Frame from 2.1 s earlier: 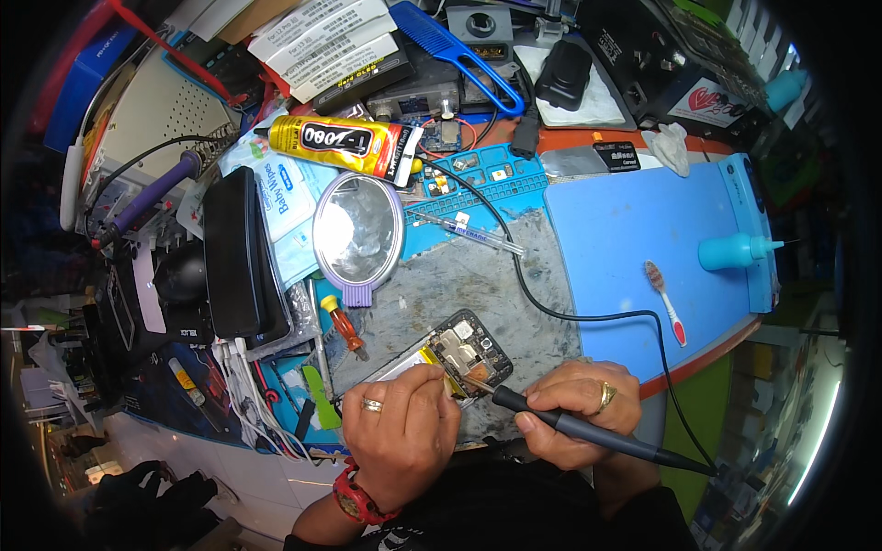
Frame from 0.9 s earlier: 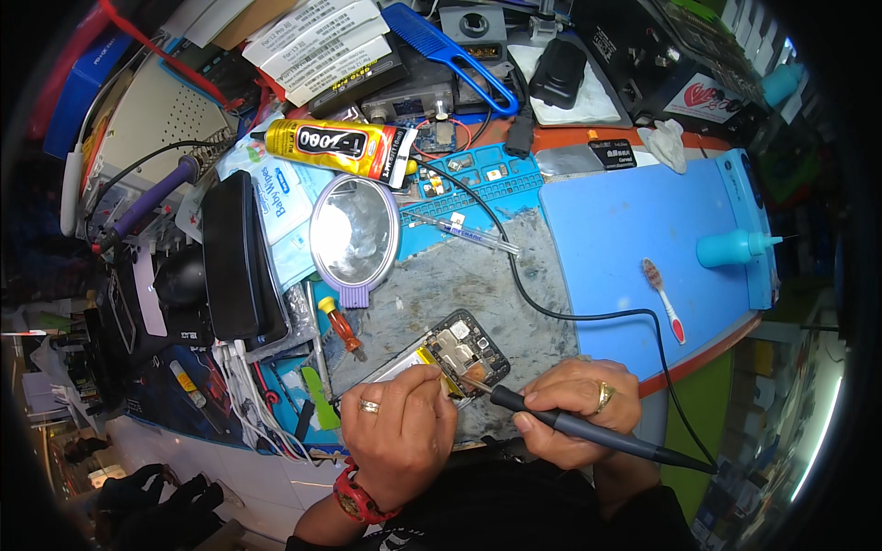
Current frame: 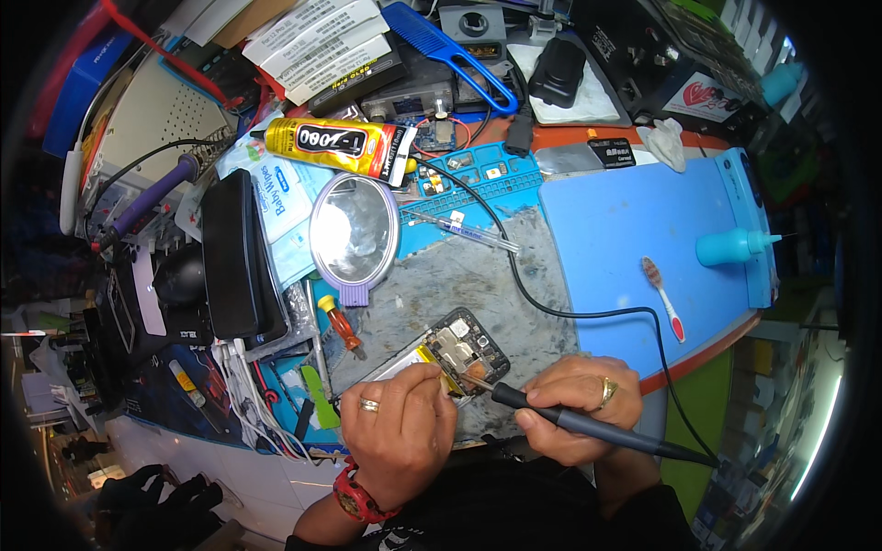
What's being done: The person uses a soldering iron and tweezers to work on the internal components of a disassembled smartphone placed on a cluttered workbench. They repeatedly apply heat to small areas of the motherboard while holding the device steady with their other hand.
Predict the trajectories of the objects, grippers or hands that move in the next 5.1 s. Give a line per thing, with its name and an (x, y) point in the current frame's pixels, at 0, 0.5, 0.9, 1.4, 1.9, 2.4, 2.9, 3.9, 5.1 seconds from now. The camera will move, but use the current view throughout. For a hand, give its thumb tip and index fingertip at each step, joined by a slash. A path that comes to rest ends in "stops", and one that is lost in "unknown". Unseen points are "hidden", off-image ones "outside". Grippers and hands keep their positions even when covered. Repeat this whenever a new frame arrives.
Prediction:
grey and black soldering iron: (584, 426) (593, 421) (593, 423) (584, 425) (584, 419) (591, 417) (588, 421) (588, 420) (658, 391)
right hand: (513, 409)/(531, 398) (521, 407)/(542, 392) (518, 409)/(538, 396) (509, 410)/(529, 398) (525, 410)/(545, 397) (534, 411)/(549, 397) (524, 409)/(544, 397) (519, 409)/(536, 395) (612, 392)/(632, 373)

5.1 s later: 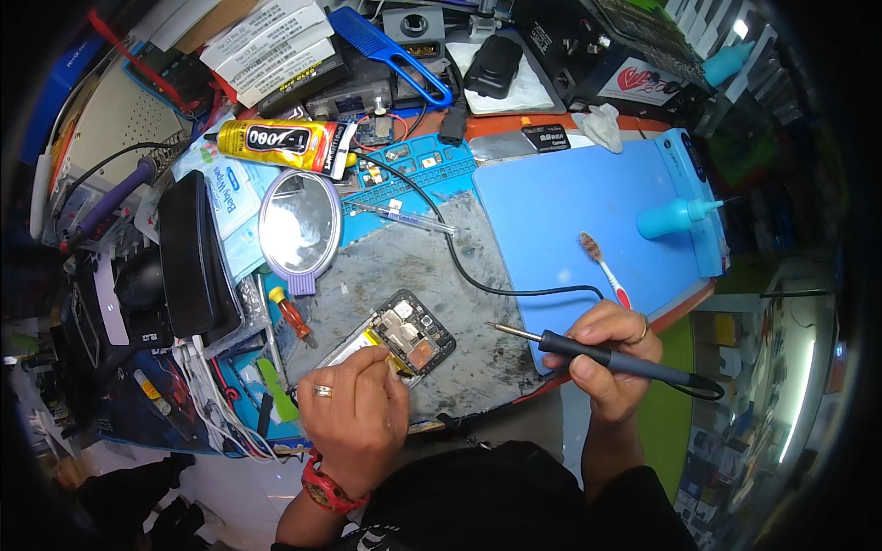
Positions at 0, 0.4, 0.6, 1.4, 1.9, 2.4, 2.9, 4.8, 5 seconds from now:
grey and black soldering iron: (608, 358) (598, 397) (597, 396) (593, 395) (555, 401) (529, 402) stops
right hand: (561, 363)/(579, 342) (550, 388)/(567, 375) (548, 386)/(565, 374) (545, 387)/(562, 374) (505, 394)/(519, 379) (474, 393)/(483, 375) stops

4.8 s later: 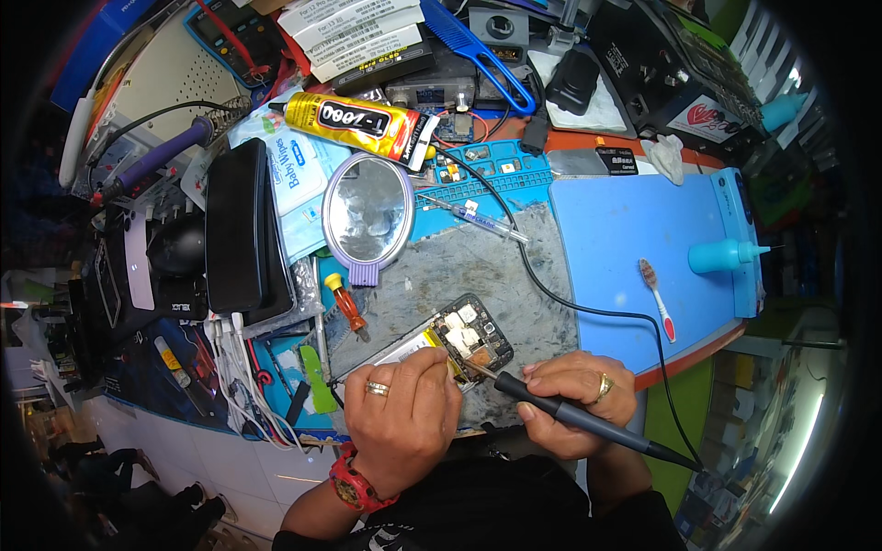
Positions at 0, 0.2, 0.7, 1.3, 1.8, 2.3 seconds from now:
grey and black soldering iron: (572, 415) (571, 414) (574, 415) (573, 414) (583, 410) (590, 398)

